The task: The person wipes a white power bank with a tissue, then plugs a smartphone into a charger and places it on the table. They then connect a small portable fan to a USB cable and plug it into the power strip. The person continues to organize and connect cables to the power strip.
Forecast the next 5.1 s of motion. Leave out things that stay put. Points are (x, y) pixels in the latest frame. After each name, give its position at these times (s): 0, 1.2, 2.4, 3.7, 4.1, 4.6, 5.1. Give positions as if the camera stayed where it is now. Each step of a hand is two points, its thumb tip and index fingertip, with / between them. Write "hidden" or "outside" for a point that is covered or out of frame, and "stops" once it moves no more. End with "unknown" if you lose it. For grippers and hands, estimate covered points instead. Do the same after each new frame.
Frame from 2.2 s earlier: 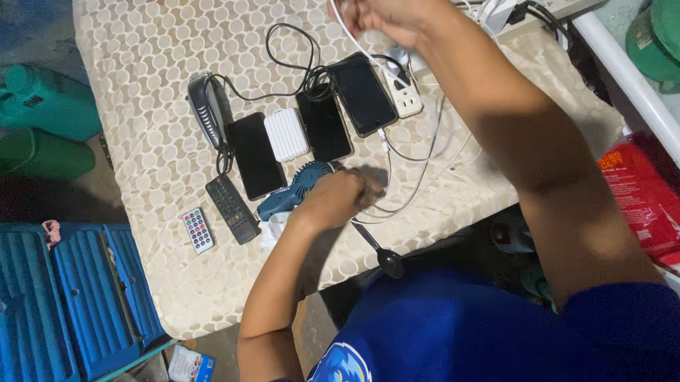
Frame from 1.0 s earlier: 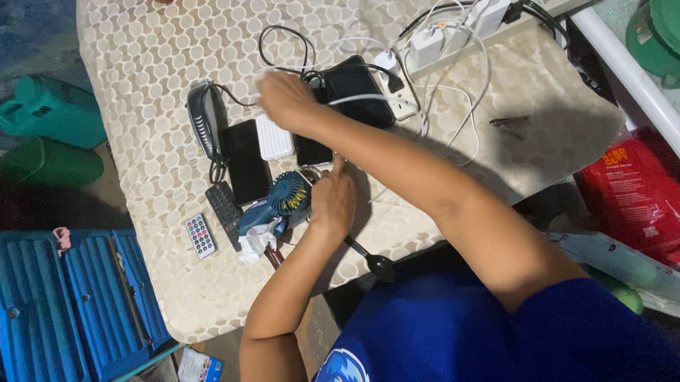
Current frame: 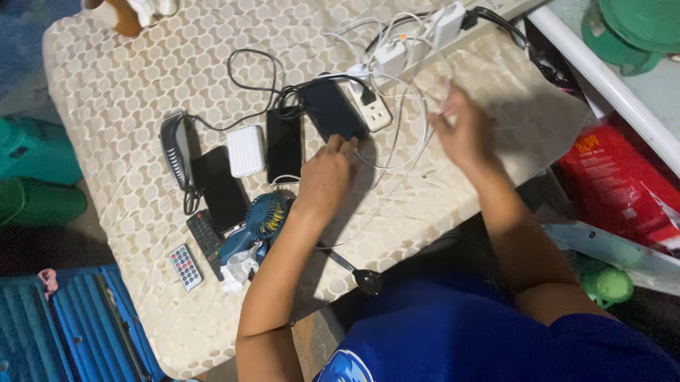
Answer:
long white charging cable: (425, 122) (425, 145) (439, 142) (451, 100) (412, 87) (439, 59) (384, 110)
left hand: (356, 168)/(354, 139) (368, 164)/(360, 164) (380, 155)/(373, 129) (334, 71)/(315, 32) (344, 64)/(338, 22) (349, 71)/(330, 19) (350, 100)/(341, 66)
right hand: (432, 113)/(444, 78) (423, 130)/(425, 112) (447, 106)/(442, 79) (444, 110)/(443, 95) (414, 95)/(419, 67) (360, 50)/(349, 41) outside

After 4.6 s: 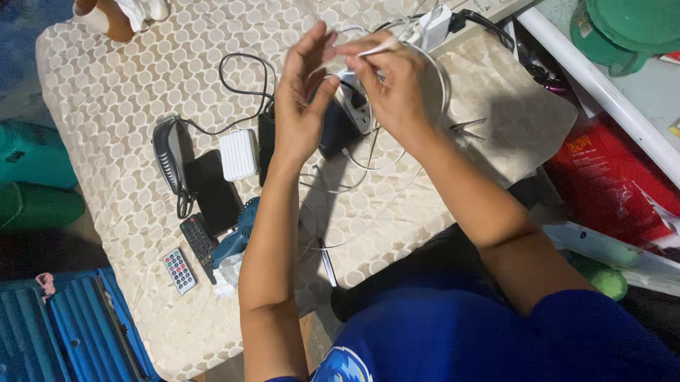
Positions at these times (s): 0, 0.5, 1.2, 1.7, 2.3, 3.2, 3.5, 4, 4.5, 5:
long white charging cable: (430, 69) (377, 119) (406, 95) (406, 97) (401, 92) (399, 96) (395, 93) (393, 89) (396, 90) (398, 93)
thin white USB cable: hidden hidden (204, 130) (281, 45) (275, 67) stops
left hand: (342, 81)/(322, 31) (344, 108)/(335, 75) (213, 103)/(218, 81) (172, 102)/(184, 83) (206, 100)/(229, 105) (291, 156)/(279, 129) (292, 160)/(288, 139) (297, 164)/(295, 148) (300, 167)/(298, 153) (302, 168)/(300, 152)
right hand: (352, 60)/(341, 51) outside/(357, 1) (306, 73)/(291, 71) (294, 118)/(285, 118) (295, 125)/(286, 124) (296, 132)/(289, 129) stops

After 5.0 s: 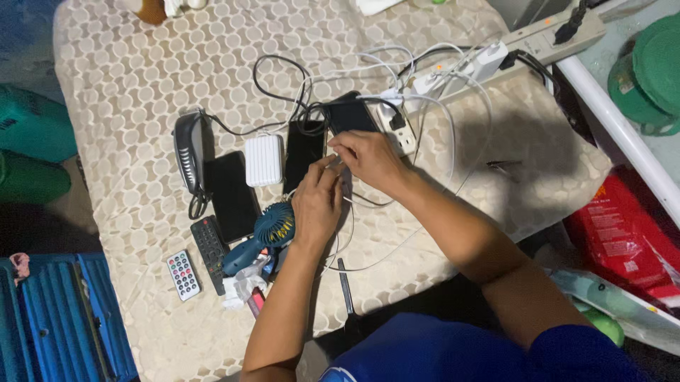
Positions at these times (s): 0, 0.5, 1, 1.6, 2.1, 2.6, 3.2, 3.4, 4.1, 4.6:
long white charging cable: (450, 125) (450, 123) (448, 122) (447, 126) (448, 126) (321, 180) (320, 164) (322, 161) (307, 149) (305, 196)
left hand: (339, 182)/(341, 167) (338, 182)/(338, 169) (338, 184)/(339, 169) (355, 192)/(355, 185) (360, 199)/(366, 186) (380, 214)/(394, 204) (389, 217)/(398, 205) (389, 219)/(400, 209) (357, 197)/(361, 193) (266, 164)/(277, 148)
right hand: (338, 147)/(335, 142) (337, 151)/(334, 146) (337, 152)/(333, 146) (340, 155)/(339, 149) (334, 161)/(328, 160) (334, 179)/(314, 162) (333, 159)/(321, 147) (335, 158)/(323, 148) (343, 157)/(327, 134) (364, 199)/(338, 196)

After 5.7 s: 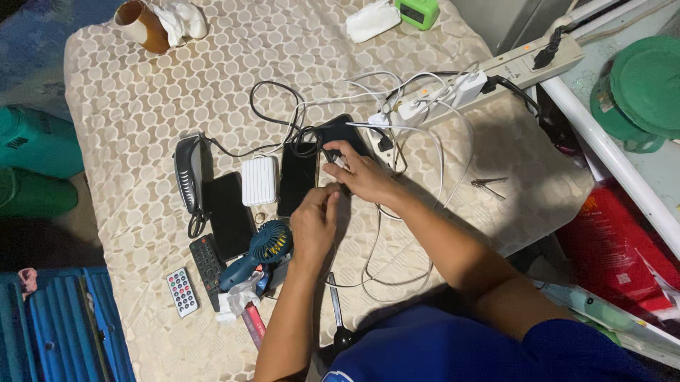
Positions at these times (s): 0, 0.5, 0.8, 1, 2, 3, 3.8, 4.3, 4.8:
left hand: (335, 193)/(335, 188) (325, 184)/(317, 177) (325, 185)/(314, 175) (321, 182)/(313, 176) (307, 184)/(306, 166) (308, 181)/(307, 175) stops
right hand: (327, 167)/(327, 147) (331, 183)/(314, 152) (327, 191)/(316, 177) (328, 191)/(320, 179) (321, 181)/(320, 174) stops

